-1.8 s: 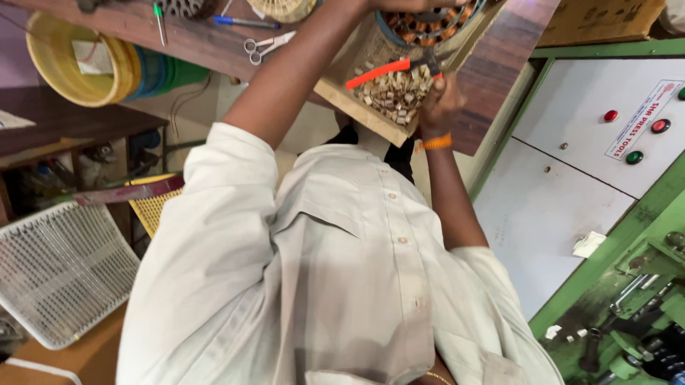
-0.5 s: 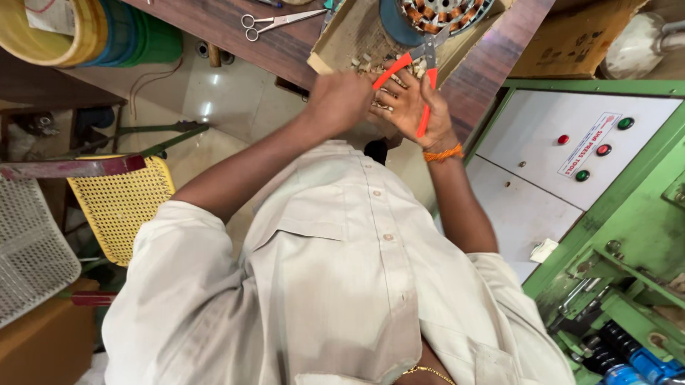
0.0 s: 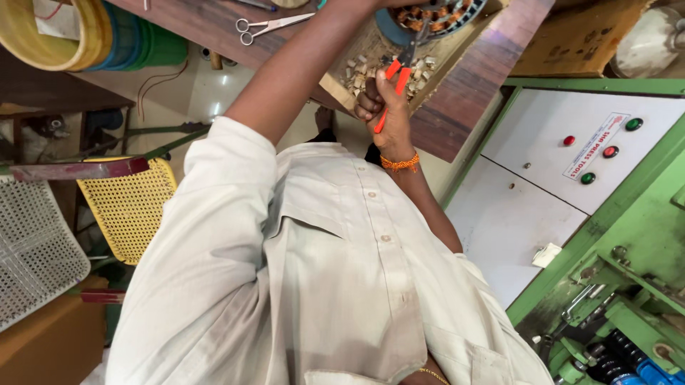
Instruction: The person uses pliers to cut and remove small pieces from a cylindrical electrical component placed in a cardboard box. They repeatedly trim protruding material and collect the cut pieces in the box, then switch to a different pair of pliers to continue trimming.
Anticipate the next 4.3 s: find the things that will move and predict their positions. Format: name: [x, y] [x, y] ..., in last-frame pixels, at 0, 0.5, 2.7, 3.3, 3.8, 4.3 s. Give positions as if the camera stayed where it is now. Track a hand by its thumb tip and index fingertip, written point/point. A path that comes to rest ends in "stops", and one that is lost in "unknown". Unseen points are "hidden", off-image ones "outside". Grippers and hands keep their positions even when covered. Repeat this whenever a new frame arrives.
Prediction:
red-handled cutting pliers: [402, 66] [451, 84] [415, 54] [404, 60] [404, 63] [452, 80]
copper-wound motor stator: [435, 5] [438, 1] [431, 10] [431, 10] [440, 2] outside
right hand: [378, 71]/[380, 79] [437, 90]/[430, 88] [423, 80]/[429, 58] [402, 79]/[373, 69] [381, 68]/[385, 71] [451, 88]/[449, 80]

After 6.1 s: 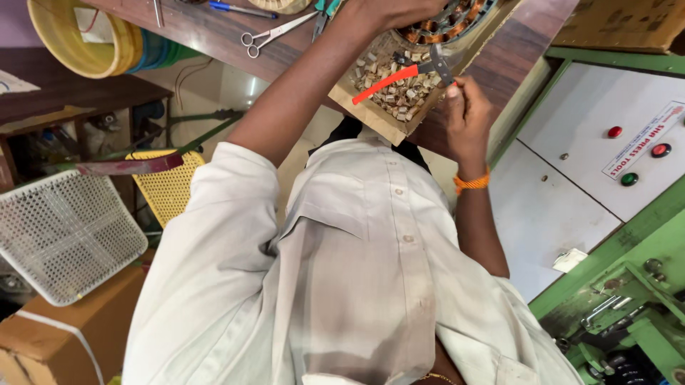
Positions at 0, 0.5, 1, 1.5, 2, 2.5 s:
red-handled cutting pliers: [432, 70] [426, 58] [432, 54] [436, 57] [433, 42] [451, 69]
right hand: [453, 81]/[447, 86] [445, 73]/[456, 55] [447, 78]/[447, 56] [446, 58]/[404, 63] [423, 41]/[412, 55] [437, 75]/[434, 87]

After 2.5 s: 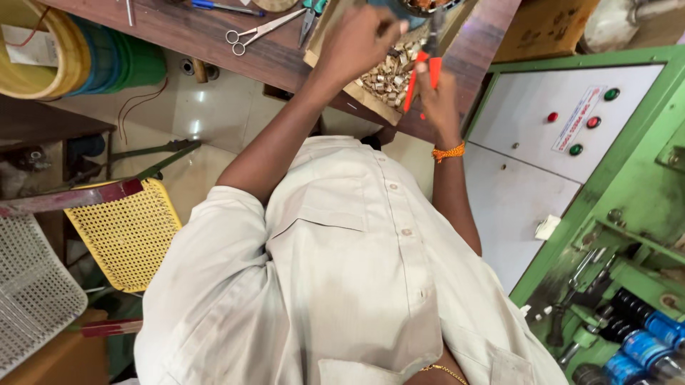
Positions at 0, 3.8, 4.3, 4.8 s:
red-handled cutting pliers: [429, 59] [405, 55] [413, 55] [503, 49]
right hand: [418, 64]/[414, 79] [388, 67]/[383, 71] [401, 60]/[408, 58] [512, 60]/[506, 43]

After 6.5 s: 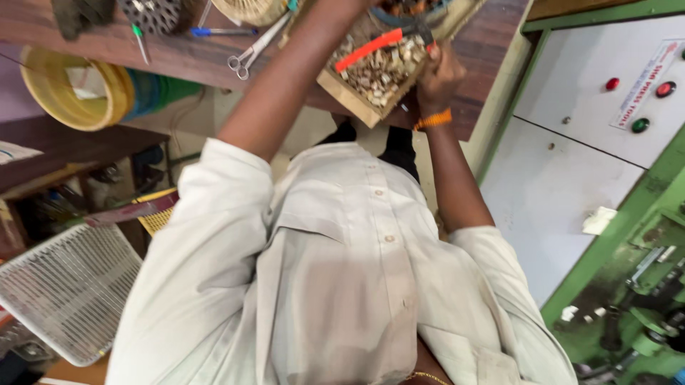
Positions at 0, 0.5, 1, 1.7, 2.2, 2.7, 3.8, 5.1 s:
red-handled cutting pliers: [412, 35] [414, 32] [414, 27] [403, 38] [403, 43] [506, 46] [436, 32] [422, 25]
right hand: [435, 29]/[430, 29] [434, 51]/[442, 23] [429, 57]/[433, 21] [391, 65]/[372, 62] [377, 58]/[381, 57] [495, 60]/[468, 50] [455, 57]/[450, 40] [439, 52]/[435, 32]

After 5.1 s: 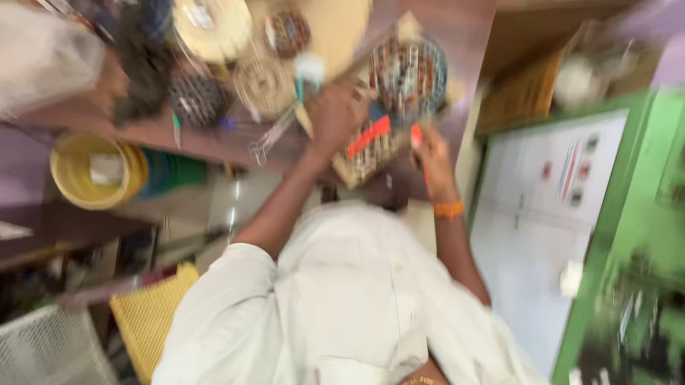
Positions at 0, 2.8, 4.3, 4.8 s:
red-handled cutting pliers: [400, 124] [478, 156] [407, 144] [407, 133]
copper-wound motor stator: [407, 73] [426, 111] hidden hidden
left hand: [369, 95]/[355, 86] [422, 126]/[420, 123] unknown
right hand: [414, 140]/[410, 129] [458, 160]/[443, 162] [410, 147]/[420, 160] [415, 143]/[425, 128]

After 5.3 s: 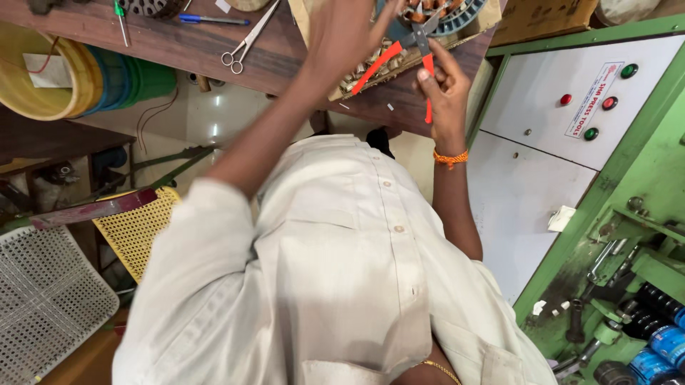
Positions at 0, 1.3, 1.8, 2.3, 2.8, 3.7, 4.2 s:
red-handled cutting pliers: [414, 46] [421, 53] outside outside outside outside outside
copper-wound motor stator: [437, 7] hidden outside outside outside outside outside
blue round stand: [409, 28] [409, 28] [409, 28] [403, 5] outside outside outside
shallow cardboard box with scraps: [391, 37] [391, 37] [395, 26] [401, 12] [404, 30] [354, 23] [354, 23]
right hand: [422, 73]/[430, 44] [404, 54]/[416, 34] outside outside [480, 17]/[481, 14] [456, 5]/outside outside

